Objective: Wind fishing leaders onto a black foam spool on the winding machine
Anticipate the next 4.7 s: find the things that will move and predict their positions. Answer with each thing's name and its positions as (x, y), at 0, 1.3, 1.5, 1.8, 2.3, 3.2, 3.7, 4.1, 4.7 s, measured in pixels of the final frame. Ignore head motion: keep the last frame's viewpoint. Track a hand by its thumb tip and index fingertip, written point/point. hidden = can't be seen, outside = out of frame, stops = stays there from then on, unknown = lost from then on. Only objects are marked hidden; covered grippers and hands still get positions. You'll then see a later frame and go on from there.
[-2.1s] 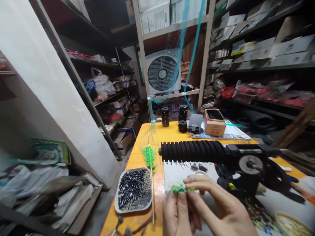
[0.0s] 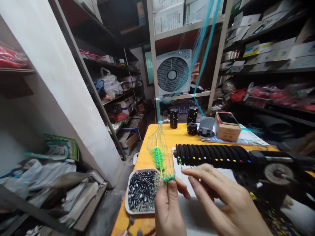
bunch of green fishing leaders: (168, 178) (168, 180) (183, 181) (170, 180) (160, 180) (192, 188) (169, 181) (179, 185) (192, 193)
fishing leader with green loop: hidden hidden hidden (191, 173) (190, 162) stops
left hand: (171, 180)/(181, 188) (172, 181)/(184, 191) (184, 186)/(180, 181) (176, 179)/(184, 179) (166, 180)/(177, 182) (194, 188)/(197, 183) (173, 182)/(188, 189) (184, 186)/(198, 196) (195, 190)/(210, 188)
right hand: (191, 182)/(182, 175) (194, 183)/(194, 182) (192, 183)/(184, 177) (194, 179)/(192, 177) (195, 170)/(197, 172) (203, 187)/(198, 190) (197, 165)/(200, 170) (210, 191)/(203, 186) (211, 185)/(205, 189)

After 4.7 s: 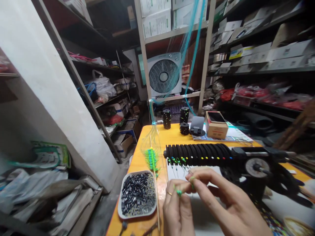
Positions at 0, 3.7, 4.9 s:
fishing leader with green loop: hidden (196, 160) (196, 179)
left hand: (181, 189)/(195, 186) (166, 192)/(159, 181) (188, 175)/(192, 171)
right hand: (196, 183)/(191, 187) (199, 164)/(206, 167) (204, 179)/(206, 184)

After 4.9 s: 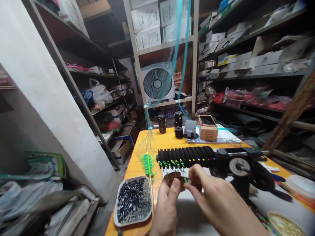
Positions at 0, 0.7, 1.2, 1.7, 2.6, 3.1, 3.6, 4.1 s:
fishing leader with green loop: (186, 180) (195, 196) (186, 162) (186, 163) (183, 164) (184, 165) hidden hidden
left hand: (177, 177)/(183, 173) (176, 175)/(184, 176) (180, 184)/(190, 199) (178, 181)/(186, 185) (174, 191)/(174, 188) (159, 168)/(155, 158) (160, 164)/(160, 155) (160, 166)/(160, 155)
right hand: (193, 180)/(194, 185) (204, 195)/(206, 204) (193, 167)/(195, 174) unknown

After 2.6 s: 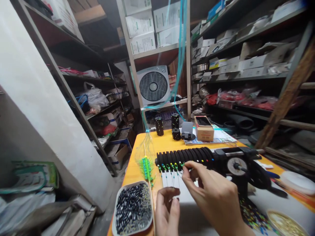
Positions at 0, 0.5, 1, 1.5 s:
left hand: (175, 196)/(175, 192) (159, 172)/(154, 162) (160, 168)/(159, 159) (160, 170)/(159, 159)

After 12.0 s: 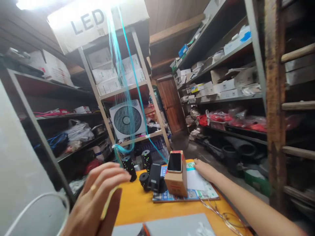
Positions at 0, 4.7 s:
left hand: (121, 186)/(131, 177) (119, 156)/(121, 155)

